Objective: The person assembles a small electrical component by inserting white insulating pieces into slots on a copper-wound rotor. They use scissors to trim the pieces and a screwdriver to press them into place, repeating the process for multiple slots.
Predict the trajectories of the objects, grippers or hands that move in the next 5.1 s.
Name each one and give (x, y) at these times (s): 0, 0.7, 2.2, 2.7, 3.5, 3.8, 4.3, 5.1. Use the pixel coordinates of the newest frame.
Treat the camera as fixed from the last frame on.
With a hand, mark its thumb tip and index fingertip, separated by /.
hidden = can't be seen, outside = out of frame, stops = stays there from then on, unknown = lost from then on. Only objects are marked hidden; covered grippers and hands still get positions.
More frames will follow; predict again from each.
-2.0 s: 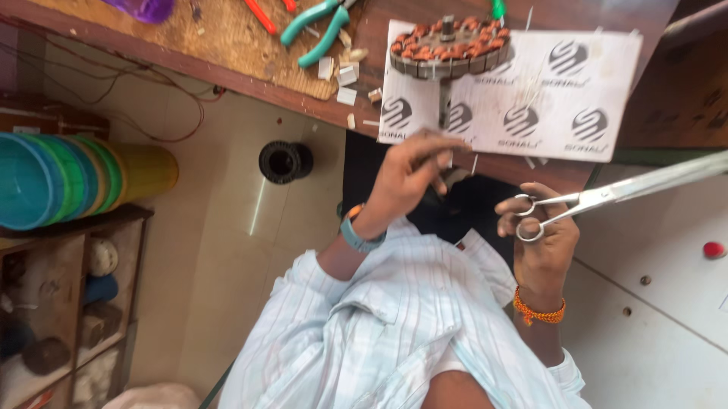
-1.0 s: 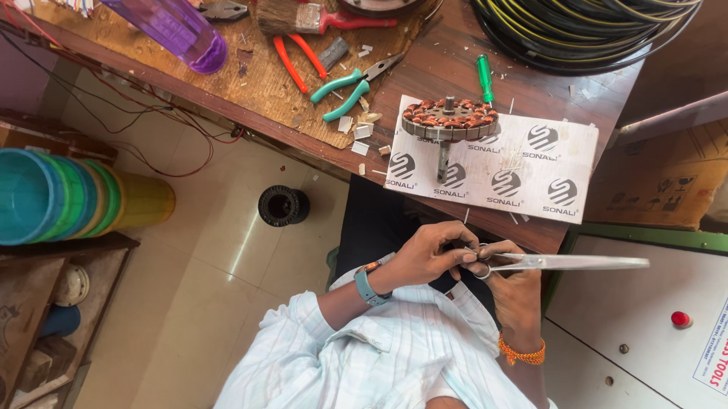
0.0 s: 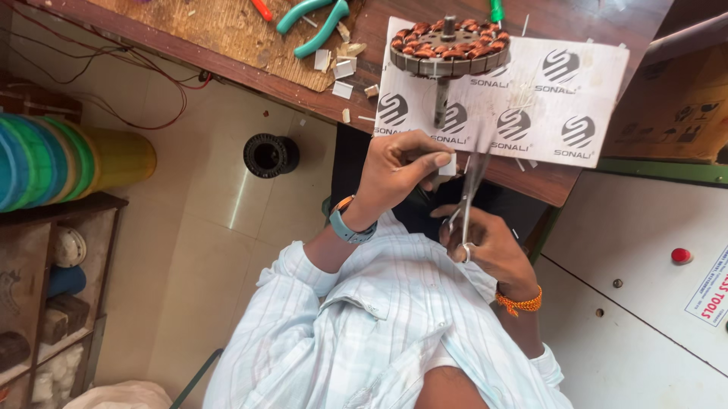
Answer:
steel scissors: (470, 187) (450, 200) (567, 178) (583, 177) (501, 199) (467, 209) (461, 212) (466, 219)
small white insulating piece: (447, 165) (441, 163) (475, 179) (485, 180) (460, 145) (459, 153) stops
left hand: (446, 156)/(451, 155) (441, 155)/(440, 160) (471, 178)/(474, 166) (464, 178)/(482, 169) (449, 147)/(458, 131) (452, 152)/(456, 150) (447, 153)/(448, 155) (450, 154)/(451, 159)
right hand: (446, 255)/(436, 217) (443, 267)/(431, 230) (479, 178)/(500, 165) (496, 178)/(512, 168) (465, 240)/(466, 209) (456, 274)/(447, 233) (454, 273)/(450, 245) (460, 279)/(456, 253)

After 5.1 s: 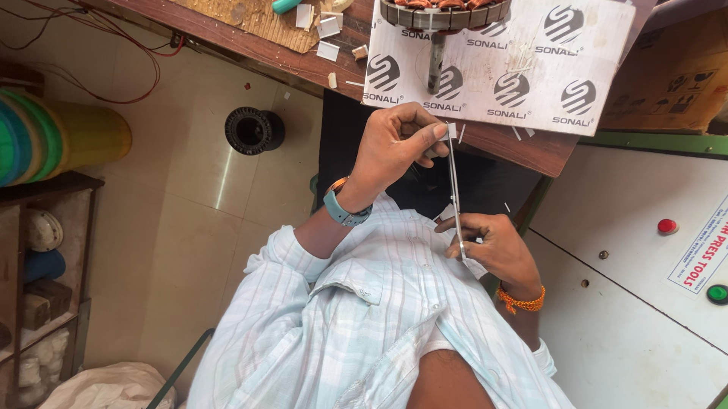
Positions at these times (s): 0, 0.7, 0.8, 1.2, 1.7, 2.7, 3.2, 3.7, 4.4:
steel scissors: (455, 195) (459, 199) (460, 200) (557, 156) (580, 43) stops
small white insulating piece: (450, 131) (461, 140) (460, 140) (434, 118) (425, 132) (482, 124) (465, 138) (469, 152) (475, 147)
left hand: (440, 126)/(441, 132) (453, 135)/(451, 138) (452, 136)/(451, 139) (421, 120)/(435, 112) (417, 133)/(424, 129) (451, 140)/(457, 121) (458, 142)/(458, 139) (463, 154)/(463, 149) (470, 149)/(475, 145)
right hand: (447, 257)/(443, 230) (444, 253)/(449, 234) (446, 252)/(452, 235) (531, 201)/(526, 175) (598, 94)/(602, 65) (485, 132)/(484, 126) (465, 145)/(475, 133) (471, 153)/(473, 150) (476, 148)/(485, 140)

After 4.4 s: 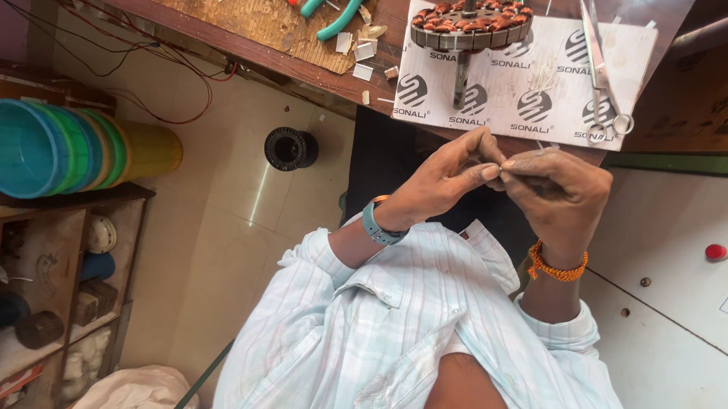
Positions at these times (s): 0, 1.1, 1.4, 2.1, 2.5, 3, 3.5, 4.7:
small white insulating piece: (500, 169) (487, 148) (495, 162) (505, 174) (506, 171) (495, 157) (493, 147) (480, 169)
left hand: (496, 170)/(501, 167) (483, 149)/(480, 146) (492, 158)/(495, 152) (501, 175)/(502, 170) (501, 173)/(500, 171) (488, 157)/(489, 154) (487, 149)/(485, 146) (476, 169)/(476, 166)
right hand: (502, 170)/(511, 162) (493, 151)/(500, 143) (493, 163)/(504, 160) (499, 173)/(519, 172) (504, 170)/(521, 169) (502, 156)/(504, 151) (498, 145)/(499, 143) (478, 168)/(491, 168)

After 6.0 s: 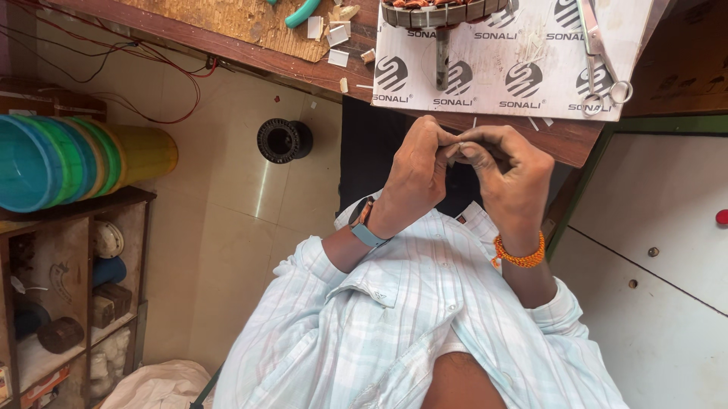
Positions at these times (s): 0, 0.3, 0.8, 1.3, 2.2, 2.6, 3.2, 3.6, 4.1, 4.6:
small white insulating piece: (458, 144) (455, 135) (462, 143) (472, 158) (531, 135) (554, 139) (536, 81) (462, 31) (471, 45) (499, 19)
copper-wound rotor with shaft: (445, 7) (445, 7) (445, 7) (445, 7) (445, 7) outside outside outside (427, 9) (436, 21)
left hand: (454, 144)/(449, 140) (449, 134)/(445, 131) (454, 161)/(460, 131) (469, 167)/(474, 144) (470, 113)/(463, 61) (452, 52)/outside (454, 6)/outside (458, 17)/outside (460, 30)/outside (469, 37)/outside
right hand: (462, 145)/(467, 137) (456, 134)/(465, 130) (474, 140)/(471, 134) (487, 155)/(483, 151) (538, 142)/(534, 113) (562, 139)/(553, 132) (542, 74)/(549, 74) (469, 21)/(475, 20) (468, 43)/(486, 43) (497, 17)/(515, 17)

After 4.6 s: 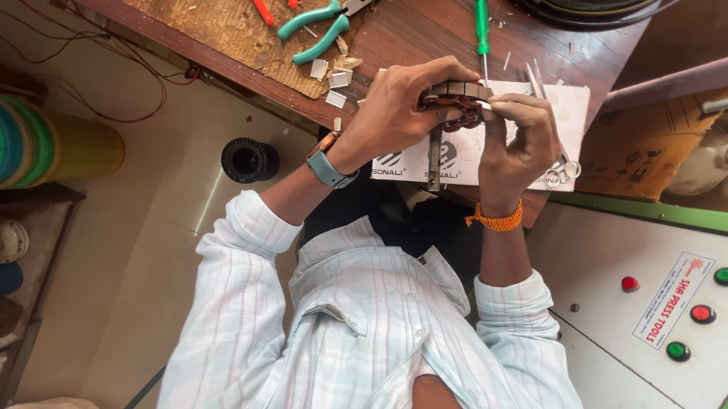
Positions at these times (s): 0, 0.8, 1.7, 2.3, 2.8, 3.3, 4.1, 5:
small white insulating piece: (486, 106) (475, 104) (462, 125) (468, 122) (469, 121) (469, 124) (456, 157) (447, 160)
copper-wound rotor with shaft: (446, 99) (441, 102) (440, 115) (448, 114) (443, 116) (441, 121) (437, 136) (433, 130)
left hand: (461, 114)/(475, 79) (463, 114)/(476, 81) (450, 129)/(459, 93) (464, 128)/(463, 103) (468, 124)/(452, 109) (460, 125)/(449, 113) (451, 160)/(440, 124) (448, 170)/(436, 129)
right hand: (484, 104)/(498, 107) (486, 106)/(486, 99) (473, 123)/(477, 121) (478, 124)/(479, 123) (483, 126)/(479, 125) (479, 130)/(474, 126) (450, 164)/(469, 124) (444, 164)/(459, 126)

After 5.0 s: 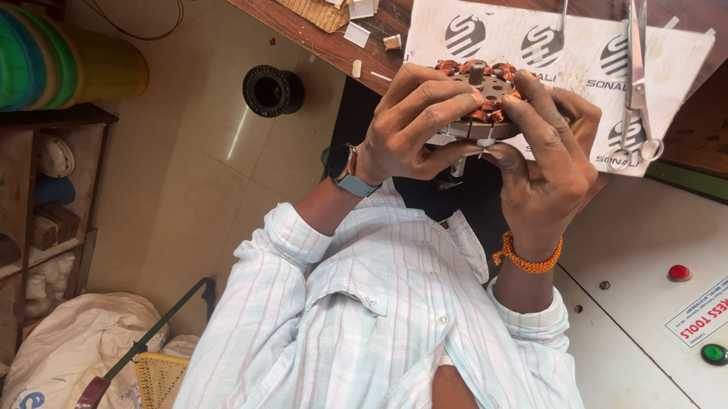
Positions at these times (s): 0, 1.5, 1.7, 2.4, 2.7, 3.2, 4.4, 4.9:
copper-wound rotor with shaft: (472, 100) (470, 80) (467, 82) (480, 93) (475, 84) (491, 62) (470, 75) (470, 78)
green-handled screwdriver: (564, 9) (564, 9) (564, 9) (564, 9) (564, 9) (564, 9) (547, 139) (556, 122)
left hand: (485, 150)/(478, 97) (490, 149)/(473, 101) (491, 148)/(471, 99) (470, 138)/(466, 79) (468, 131)/(471, 71) (474, 144)/(483, 45) (477, 119)/(490, 66) (481, 119)/(501, 75)
right hand: (481, 148)/(510, 95) (474, 125)/(503, 92) (471, 122)/(501, 91) (499, 135)/(550, 75) (506, 93)/(535, 58) outside (514, 144)/(527, 118) (515, 126)/(557, 95)

